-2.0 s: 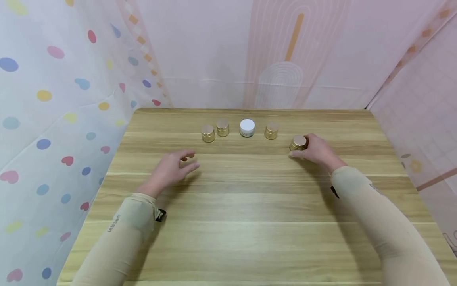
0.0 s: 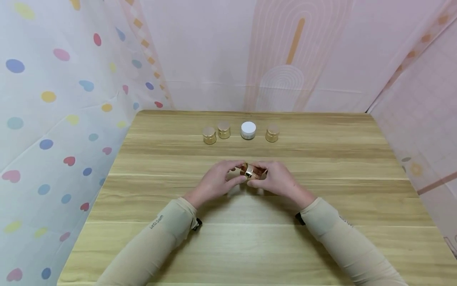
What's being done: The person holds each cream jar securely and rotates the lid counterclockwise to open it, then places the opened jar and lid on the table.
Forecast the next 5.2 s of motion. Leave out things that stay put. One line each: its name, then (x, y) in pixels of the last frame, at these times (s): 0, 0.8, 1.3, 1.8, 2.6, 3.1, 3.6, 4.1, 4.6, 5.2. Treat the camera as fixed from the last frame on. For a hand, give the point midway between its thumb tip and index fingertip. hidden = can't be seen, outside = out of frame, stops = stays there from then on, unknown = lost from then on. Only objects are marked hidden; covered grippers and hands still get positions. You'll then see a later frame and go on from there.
small amber cream jar: (258, 173) (253, 173) (258, 171) (258, 173) (257, 173) (256, 175) (257, 174) (257, 174) (261, 169) (255, 149)
gold jar lid: (248, 170) (245, 170) (248, 170) (248, 170) (247, 170) (246, 173) (246, 171) (246, 172) (242, 168) (242, 149)
left hand: (236, 170) (237, 173) (235, 168) (238, 167) (241, 168) (240, 168) (240, 171) (239, 173) (235, 168) (230, 153)
right hand: (237, 175) (233, 176) (240, 172) (240, 176) (239, 176) (238, 178) (240, 177) (240, 176) (249, 171) (243, 153)

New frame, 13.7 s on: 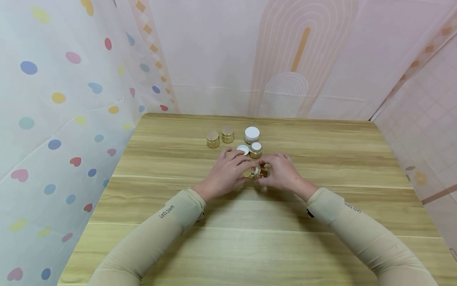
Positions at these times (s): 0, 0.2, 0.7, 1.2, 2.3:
small amber cream jar: (263, 172) (261, 169) (260, 165) (256, 164) (256, 164)
gold jar lid: (251, 172) (247, 170) (242, 164) stops
left hand: (241, 171) (241, 168) (231, 167) (232, 170) (232, 171)

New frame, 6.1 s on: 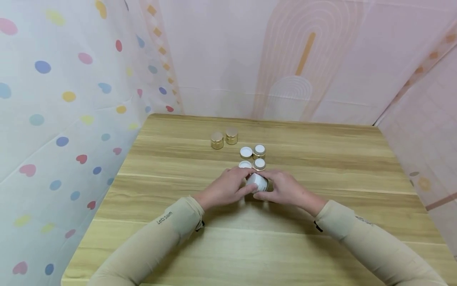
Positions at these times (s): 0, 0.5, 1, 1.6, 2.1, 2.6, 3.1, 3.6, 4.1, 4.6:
white jar lid: (256, 183) (256, 179) (258, 179) (258, 179) (258, 181) (257, 181) (257, 181) (255, 183) (247, 179) (244, 183)
left hand: (246, 179) (244, 174) (248, 177) (247, 178) (246, 180) (247, 180) (248, 180) (246, 182) (239, 177) (233, 186)

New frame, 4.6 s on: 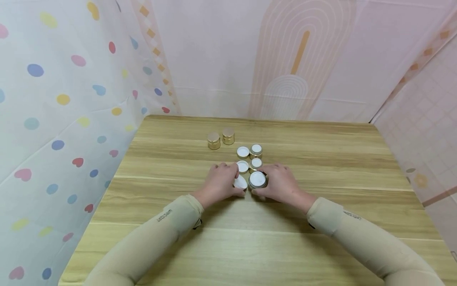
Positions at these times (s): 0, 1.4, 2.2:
left hand: (230, 186) (225, 162) (207, 143)
right hand: (244, 181) (249, 174) (256, 176)

